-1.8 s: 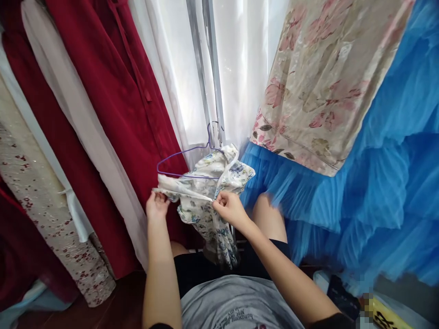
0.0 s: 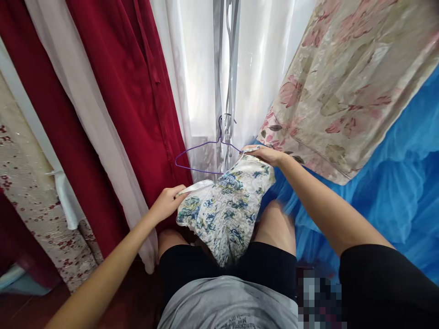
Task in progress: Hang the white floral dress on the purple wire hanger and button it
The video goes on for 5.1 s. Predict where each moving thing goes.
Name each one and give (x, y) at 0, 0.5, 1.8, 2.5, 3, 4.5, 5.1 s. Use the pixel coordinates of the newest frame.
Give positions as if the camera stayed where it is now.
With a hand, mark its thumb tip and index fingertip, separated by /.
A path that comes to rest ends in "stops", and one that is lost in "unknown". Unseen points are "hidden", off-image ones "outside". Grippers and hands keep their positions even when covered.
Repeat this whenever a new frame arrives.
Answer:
white floral dress: (226, 208) (225, 196) (212, 212) (201, 207) (221, 200) (235, 197) (227, 196)
purple wire hanger: (219, 155) (219, 155) (182, 152) (209, 147) (235, 143) (242, 152) (242, 152)
left hand: (191, 193)/(186, 200) (174, 164)/(178, 163) (180, 136)/(178, 146) unknown
right hand: (244, 154)/(243, 153) (246, 155)/(246, 153) (240, 193)/(223, 183) (266, 183)/(274, 162) (270, 164)/(276, 155) (229, 224)/(233, 231) (239, 161)/(242, 166)

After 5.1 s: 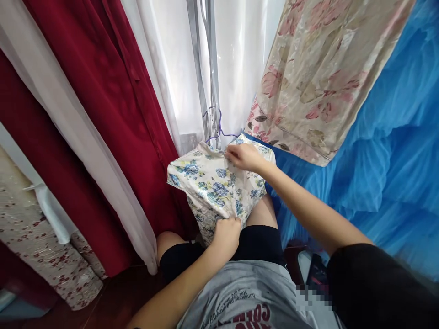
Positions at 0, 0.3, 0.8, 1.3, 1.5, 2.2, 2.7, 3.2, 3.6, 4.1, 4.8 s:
white floral dress: (219, 190) (222, 189) (225, 193) (221, 180) (230, 183) (241, 198) (241, 229) (222, 216) (205, 201) (213, 203) (212, 206)
left hand: (232, 231)/(238, 226) (243, 233)/(248, 230) (229, 147)/(230, 149) (160, 148)/(164, 153) (181, 174)/(181, 180) (241, 173)/(242, 180) (240, 197)/(245, 209) unknown
right hand: (227, 155)/(231, 160) (230, 145)/(233, 151) (234, 147)/(240, 153) (229, 176)/(233, 179) (234, 177)/(239, 180) (242, 176)/(232, 189) (260, 222)/(245, 222) (245, 190)/(248, 191) (229, 165)/(237, 169) (229, 169)/(241, 174) (229, 170)/(238, 176)

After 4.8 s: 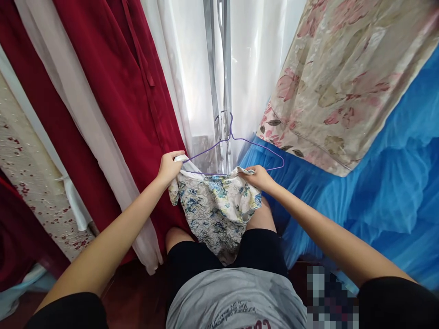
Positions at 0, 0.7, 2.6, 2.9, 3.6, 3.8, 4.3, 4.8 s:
white floral dress: (218, 208) (238, 201) hidden hidden hidden (217, 202) (217, 202) (221, 203)
purple wire hanger: (232, 155) (237, 149) hidden hidden hidden (222, 154) stops
left hand: (182, 163)/(186, 152) (211, 154)/(208, 161) unknown
right hand: (238, 174)/(247, 181) (277, 165)/(289, 140) (264, 321)/(223, 252) (276, 249)/(256, 238) (257, 234)/(247, 238) (230, 211)/(233, 220) (235, 202)/(237, 215) (238, 210)/(241, 221)

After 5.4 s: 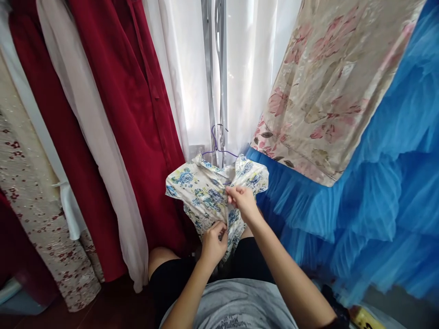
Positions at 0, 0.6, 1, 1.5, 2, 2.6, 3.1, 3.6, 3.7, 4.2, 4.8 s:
white floral dress: (215, 203) (218, 207) (221, 208) (215, 213) (228, 240) (247, 229) (221, 211) (219, 205) (218, 204) (221, 204) (208, 204)
purple wire hanger: (217, 157) (217, 157) (217, 157) (217, 157) (217, 157) (217, 157) (217, 157) (217, 157) (217, 157) (217, 160) (200, 152)
left hand: (226, 231)/(228, 235) (215, 184)/(217, 172) (210, 155)/(212, 156) (168, 184)/(169, 191) (231, 196)/(233, 192) (215, 226)/(211, 231) (196, 191)/(193, 200) (173, 183)/(175, 184) (176, 163)/(181, 161) (188, 158)/(185, 165) (184, 152)/(180, 158)
right hand: (225, 187)/(228, 198) (224, 162)/(226, 171) (221, 171)/(226, 178) (224, 198)/(228, 206) (226, 219)/(225, 218) (275, 199)/(270, 191) (230, 156)/(234, 162) (236, 162)/(233, 164) (237, 162)/(232, 164) (262, 169)/(254, 177) (244, 160)/(244, 173)

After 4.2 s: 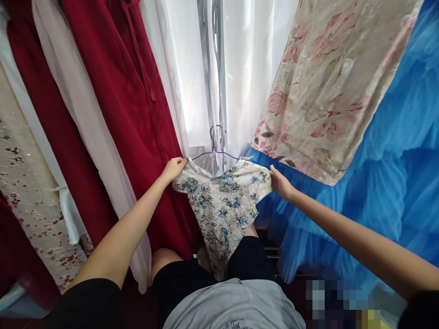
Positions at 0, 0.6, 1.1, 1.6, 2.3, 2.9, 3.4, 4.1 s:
white floral dress: (222, 206) (208, 206) (166, 252) (222, 195) (225, 208) (226, 206) (225, 199) (230, 206)
purple wire hanger: (216, 161) (202, 154) (185, 202) (242, 145) (229, 164) stops
left hand: (188, 159)/(185, 167) (184, 153)/(180, 159) (215, 151)/(219, 172) unknown
right hand: (263, 169)/(254, 178) (244, 161)/(244, 174) (227, 211)/(228, 168) (263, 168)/(269, 153) (251, 210)/(250, 216) (243, 230)/(245, 243) (239, 198)/(241, 204) (233, 165)/(233, 173)

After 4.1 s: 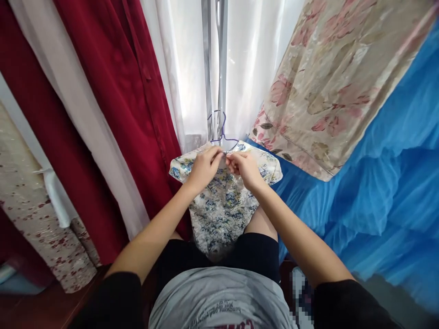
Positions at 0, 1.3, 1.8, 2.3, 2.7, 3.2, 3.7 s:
white floral dress: (223, 196) (242, 220) (235, 245) (212, 206) (211, 202) (225, 192) (217, 199)
left hand: (221, 156)/(225, 154) (231, 192)/(234, 191) (228, 232)/(225, 233) (173, 182)/(172, 182) (194, 156)/(193, 152) (185, 152)/(182, 152) (171, 159)/(175, 161)
right hand: (228, 155)/(228, 164) (237, 194)/(221, 200) (239, 213)/(236, 216) (236, 172)/(236, 163) (241, 179)/(234, 171) (263, 154)/(262, 159) (268, 152)/(252, 161)

